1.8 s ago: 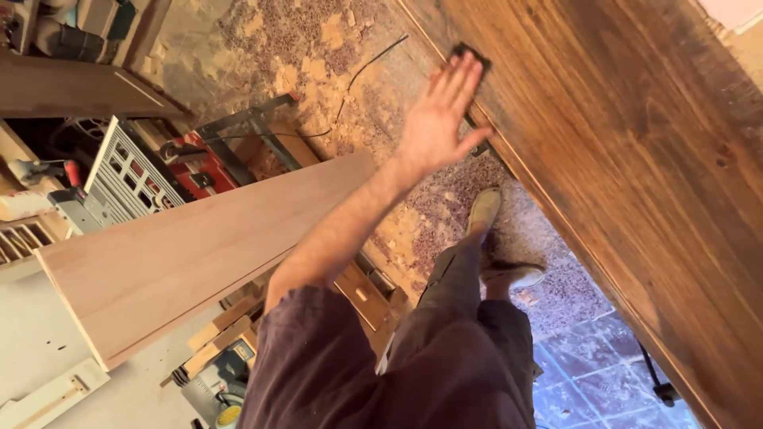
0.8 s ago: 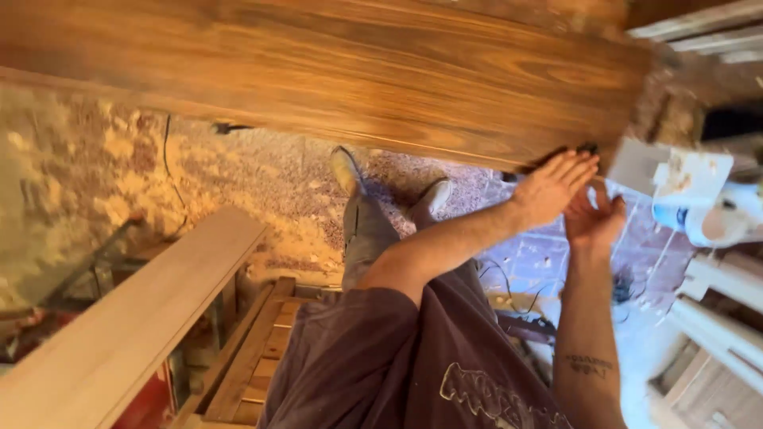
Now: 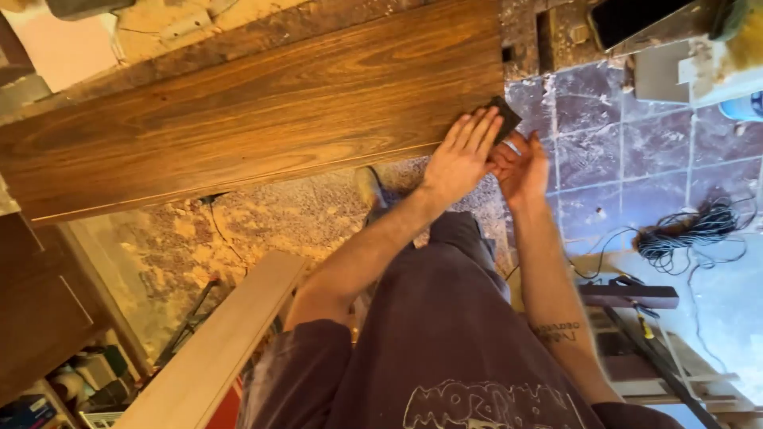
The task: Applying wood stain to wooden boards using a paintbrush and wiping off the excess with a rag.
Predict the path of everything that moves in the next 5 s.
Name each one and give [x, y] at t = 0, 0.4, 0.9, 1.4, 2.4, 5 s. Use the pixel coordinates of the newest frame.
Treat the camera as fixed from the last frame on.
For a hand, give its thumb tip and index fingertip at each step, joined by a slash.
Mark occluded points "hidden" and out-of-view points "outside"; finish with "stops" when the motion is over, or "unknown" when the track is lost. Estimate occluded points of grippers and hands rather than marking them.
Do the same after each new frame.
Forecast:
small dark sanding pad: [497, 119] [503, 113] [377, 128] [405, 122] [480, 82] [140, 213]
left hand: [492, 166]/[500, 118] [517, 136]/[519, 136] [383, 144]/[380, 121] [405, 147]/[419, 134] [476, 113]/[488, 88] [157, 227]/[140, 212]
right hand: [536, 136]/[508, 134] [536, 124]/[515, 128] [514, 130]/[514, 133] [509, 136]/[509, 141] [502, 147]/[505, 146] [526, 134]/[520, 141]

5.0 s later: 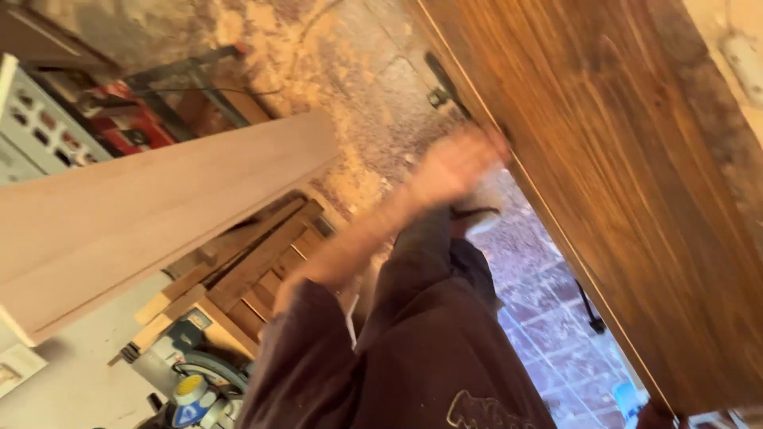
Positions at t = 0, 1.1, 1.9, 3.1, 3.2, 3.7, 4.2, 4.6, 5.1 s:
small dark sanding pad: [498, 139] [625, 329] hidden [669, 343] [668, 332] [723, 422] [708, 412] [706, 421] outside
left hand: [483, 165]/[509, 149] [608, 346]/[633, 343] outside [645, 338]/[679, 342] [647, 320]/[662, 317] [727, 423]/[740, 412] [719, 420]/[722, 407] [721, 425]/[720, 386] outside/[742, 417]
right hand: [679, 405]/[665, 397] [692, 415]/[684, 405] outside outside/[695, 426] outside/[696, 423] outside [736, 423]/outside outside/[737, 424] outside

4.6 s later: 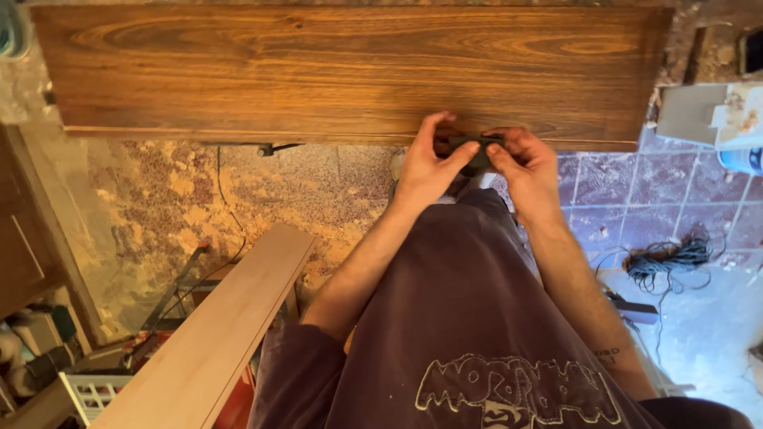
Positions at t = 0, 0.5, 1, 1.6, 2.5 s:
dark stained wooden board: [352, 74] [352, 74] [411, 71] [403, 79] [405, 105]
small dark sanding pad: [473, 150] [567, 122] [584, 67] [735, 9] [695, 61]
left hand: [473, 143]/[455, 122] [563, 121]/[553, 111] [587, 62]/[587, 48] [723, 34]/[736, 12] [712, 90]/[712, 86]
right hand: [485, 144]/[486, 130] [580, 131]/[594, 108] [680, 120]/[685, 108] [666, 136]/[662, 123] [640, 150]/[634, 141]

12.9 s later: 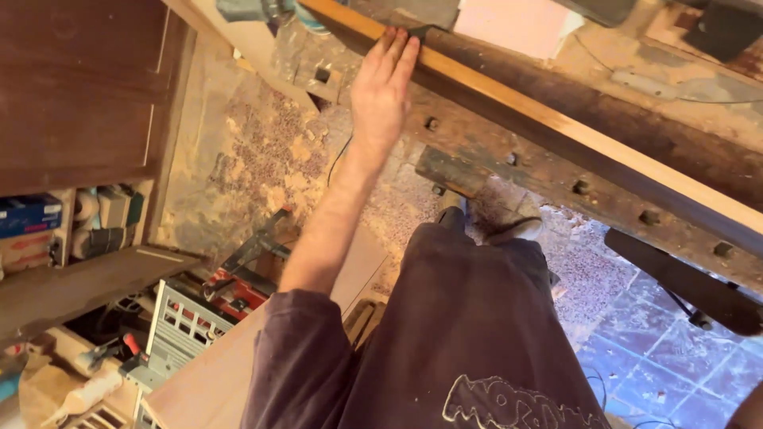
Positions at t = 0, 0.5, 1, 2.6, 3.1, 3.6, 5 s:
dark stained wooden board: hidden hidden [722, 221] hidden hidden outside outside
small dark sanding pad: [411, 36] [525, 86] [601, 137] hidden hidden outside outside
left hand: [421, 64]/[437, 45] [507, 113]/[541, 94] [585, 170]/[634, 145] outside outside outside outside

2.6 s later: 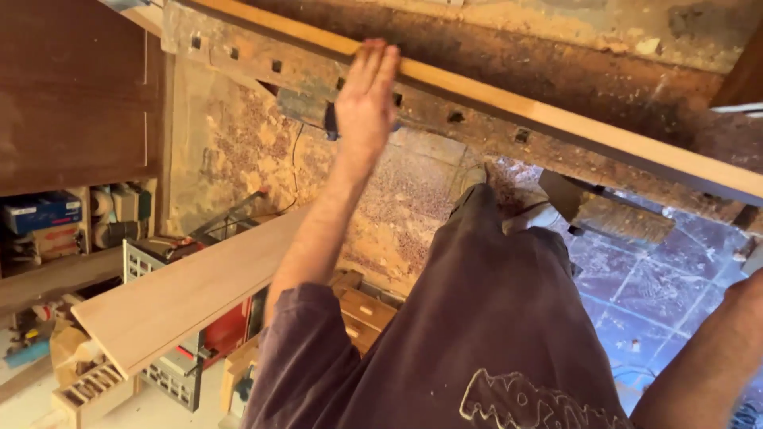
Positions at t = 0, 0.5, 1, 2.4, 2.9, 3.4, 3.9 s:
dark stained wooden board: hidden hidden [479, 102] [588, 119] [581, 123] [543, 110] [510, 104]
small dark sanding pad: hidden hidden [710, 158] outside outside hidden hidden
left hand: [384, 74]/[392, 46] [406, 100]/[443, 70] [673, 176]/[720, 172] outside outside [639, 148]/[681, 139] [759, 213]/outside

